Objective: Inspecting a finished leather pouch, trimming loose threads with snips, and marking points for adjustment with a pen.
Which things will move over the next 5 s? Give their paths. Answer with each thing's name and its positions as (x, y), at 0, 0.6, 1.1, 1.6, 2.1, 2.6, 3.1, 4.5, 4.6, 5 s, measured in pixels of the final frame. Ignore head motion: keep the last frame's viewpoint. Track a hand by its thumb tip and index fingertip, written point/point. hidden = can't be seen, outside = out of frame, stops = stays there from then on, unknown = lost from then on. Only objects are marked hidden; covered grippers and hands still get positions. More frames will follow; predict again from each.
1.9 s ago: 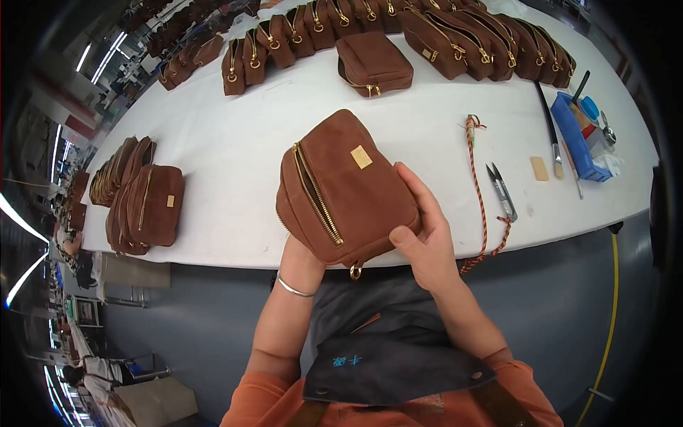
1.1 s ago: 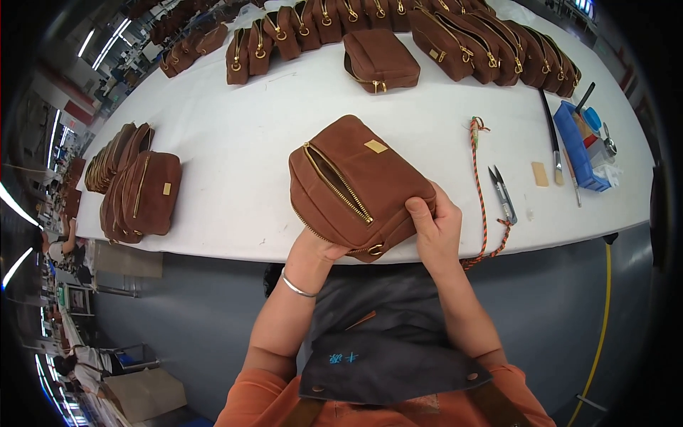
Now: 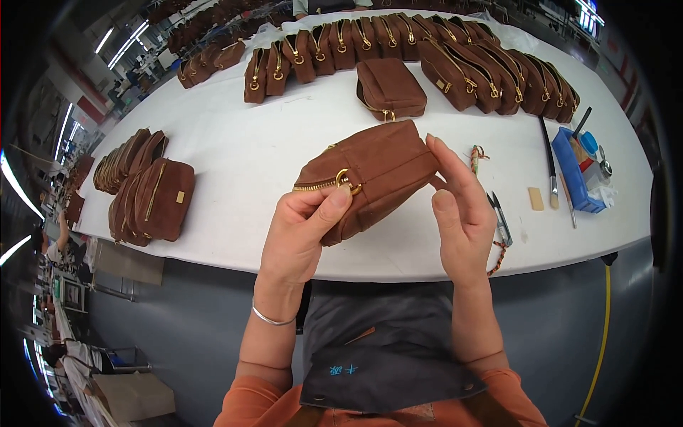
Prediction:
brown leather zip pouch: (368, 177) (363, 177) (355, 182) (348, 184) (372, 232) (365, 219) (370, 213) (369, 215) (369, 215) (362, 190)
left hand: (340, 190)/(357, 188) (343, 186)/(364, 173) (352, 204)/(360, 181) (334, 199)/(349, 175) (314, 188)/(343, 179) (290, 179)/(334, 171) (309, 197)/(338, 181) (321, 208)/(347, 193) (322, 205)/(347, 192) (306, 166)/(331, 163)
right hand: (436, 189)/(438, 143) (414, 187)/(410, 161) (410, 205)/(408, 172) (406, 205)/(403, 172) (421, 227)/(426, 161) (400, 222)/(413, 170) (410, 210)/(418, 176) (400, 229)/(401, 222) (404, 229)/(404, 222) (306, 338)/(306, 327)

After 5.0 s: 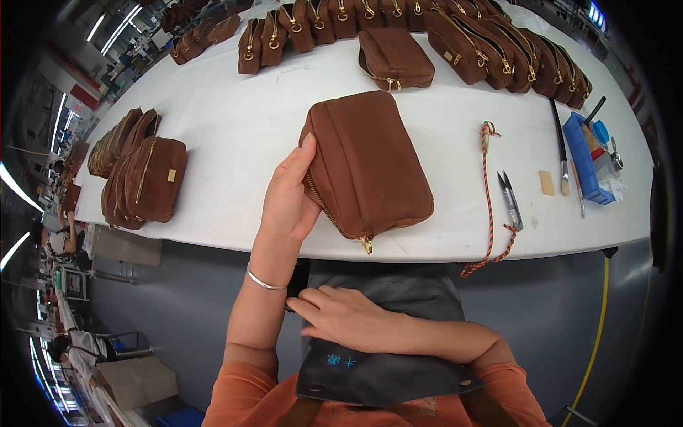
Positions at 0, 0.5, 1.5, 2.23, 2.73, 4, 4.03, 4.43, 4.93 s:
brown leather zip pouch: (366, 163) (362, 165) (359, 165) (332, 128) (331, 123) (366, 150) (367, 150) (339, 163) (353, 168)
left hand: (305, 136)/(333, 133) (324, 179)/(344, 172) (371, 234)/(357, 186) (268, 131)/(316, 119) (255, 125)/(306, 110) (288, 134)/(321, 113) (297, 135)/(322, 113) (294, 146)/(308, 125) (290, 148)/(311, 122)
right hand: (305, 323)/(305, 311) (430, 219)/(435, 199) (426, 209)/(430, 185) (337, 306)/(334, 295) (346, 293)/(345, 283) (434, 186)/(430, 162) (434, 186)/(429, 163) (426, 187)/(423, 161) (430, 181)/(427, 163)

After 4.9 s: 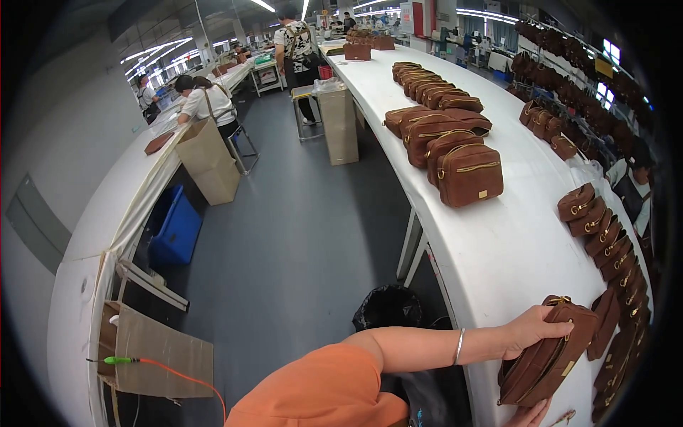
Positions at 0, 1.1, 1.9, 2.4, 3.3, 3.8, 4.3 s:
brown leather zip pouch: (549, 354) (544, 357) (535, 350) stops
left hand: (571, 325)/(578, 322) (561, 326)/(566, 323) (532, 364)/(537, 357) (532, 351)/(536, 345) (519, 388)/(534, 365) (527, 367)/(536, 351) (537, 333)/(548, 317)
right hand: (545, 400)/(548, 391) (545, 407)/(542, 400) (536, 401)/(542, 390) (536, 400)/(543, 388) (538, 406)/(544, 392) (537, 405)/(544, 391) (523, 407)/(542, 394)

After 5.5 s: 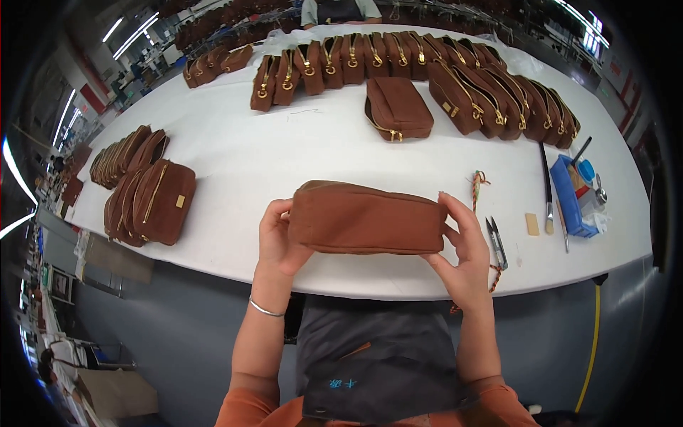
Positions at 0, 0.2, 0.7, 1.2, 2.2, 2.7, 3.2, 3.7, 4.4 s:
brown leather zip pouch: (366, 219) (370, 226) (377, 232) (396, 240) (407, 210) (337, 237) (252, 183) (276, 185) (337, 196)
left hand: (288, 199)/(312, 195) (286, 213)/(306, 208) (293, 227)/(315, 215) (366, 273)/(366, 246) (355, 222)/(381, 181) (321, 180)/(333, 194) (209, 157)/(231, 158) (227, 161)/(245, 159) (295, 194)/(304, 175)
right hand: (422, 249)/(444, 196) (418, 254)/(449, 198) (439, 233)/(449, 203) (465, 219)/(444, 206) (408, 247)/(452, 188) (334, 298)/(316, 281) (349, 275)/(344, 244) (354, 270)/(350, 247) (353, 249)/(352, 234)

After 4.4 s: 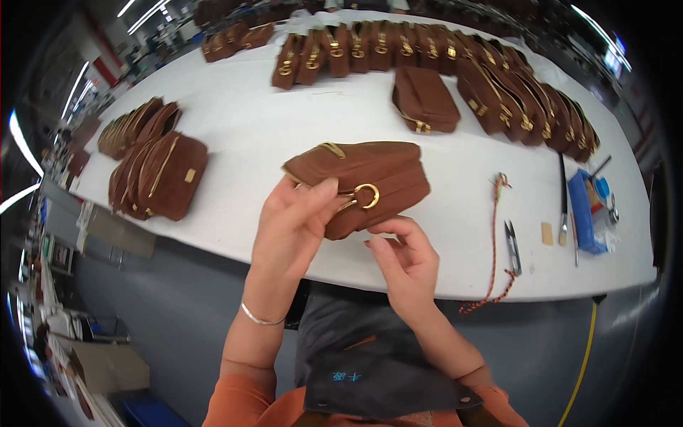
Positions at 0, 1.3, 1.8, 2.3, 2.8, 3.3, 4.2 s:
brown leather zip pouch: (365, 184) (386, 199) (402, 189) (409, 189) (411, 194) (395, 190) (361, 147)
metal thread snips on a braided cord: (512, 249) (516, 231) (458, 232) (456, 235) (452, 235) (475, 213) (507, 246)
left hand: (320, 177)/(329, 158) (357, 191)/(361, 156) (392, 206)/(385, 165) (409, 220)/(401, 176) (406, 218)/(399, 174) (389, 192)/(381, 152) (334, 175)/(339, 138)
right hand: (374, 241)/(374, 225) (524, 224)/(519, 218) (446, 221)/(453, 203) (450, 225)/(460, 212) (446, 234)/(453, 223) (452, 207)/(458, 187) (487, 227)/(491, 233)

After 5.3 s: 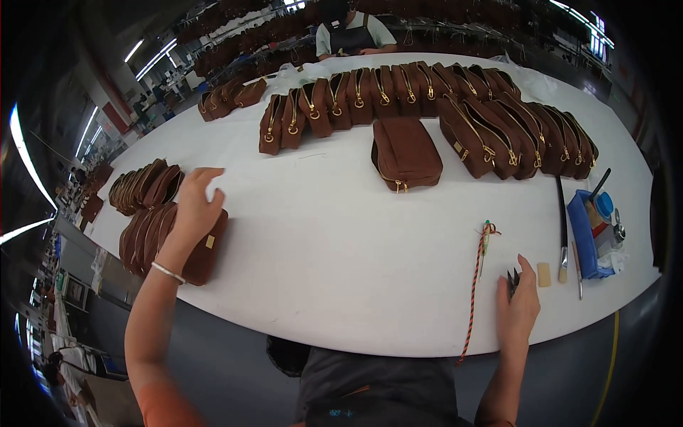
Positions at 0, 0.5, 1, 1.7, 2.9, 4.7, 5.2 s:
brown leather zip pouch: (407, 153) (413, 159) (399, 248) (377, 299) (389, 281) (379, 288) (370, 298)
metal thread snips on a braided cord: (513, 284) (511, 285) (514, 300) stops
left hand: (219, 191)/(221, 174) (403, 156)/(395, 163) (397, 215)/(415, 209) (380, 263)/(386, 224) (348, 286)/(359, 240) (325, 271)/(328, 257) (325, 279)/(333, 265)
right hand: (508, 281)/(523, 258) (507, 282)/(517, 266) (463, 293)/(497, 255) (441, 250)/(429, 183) (381, 274)/(376, 261) (532, 326)/(530, 316) (490, 309)/(488, 294)

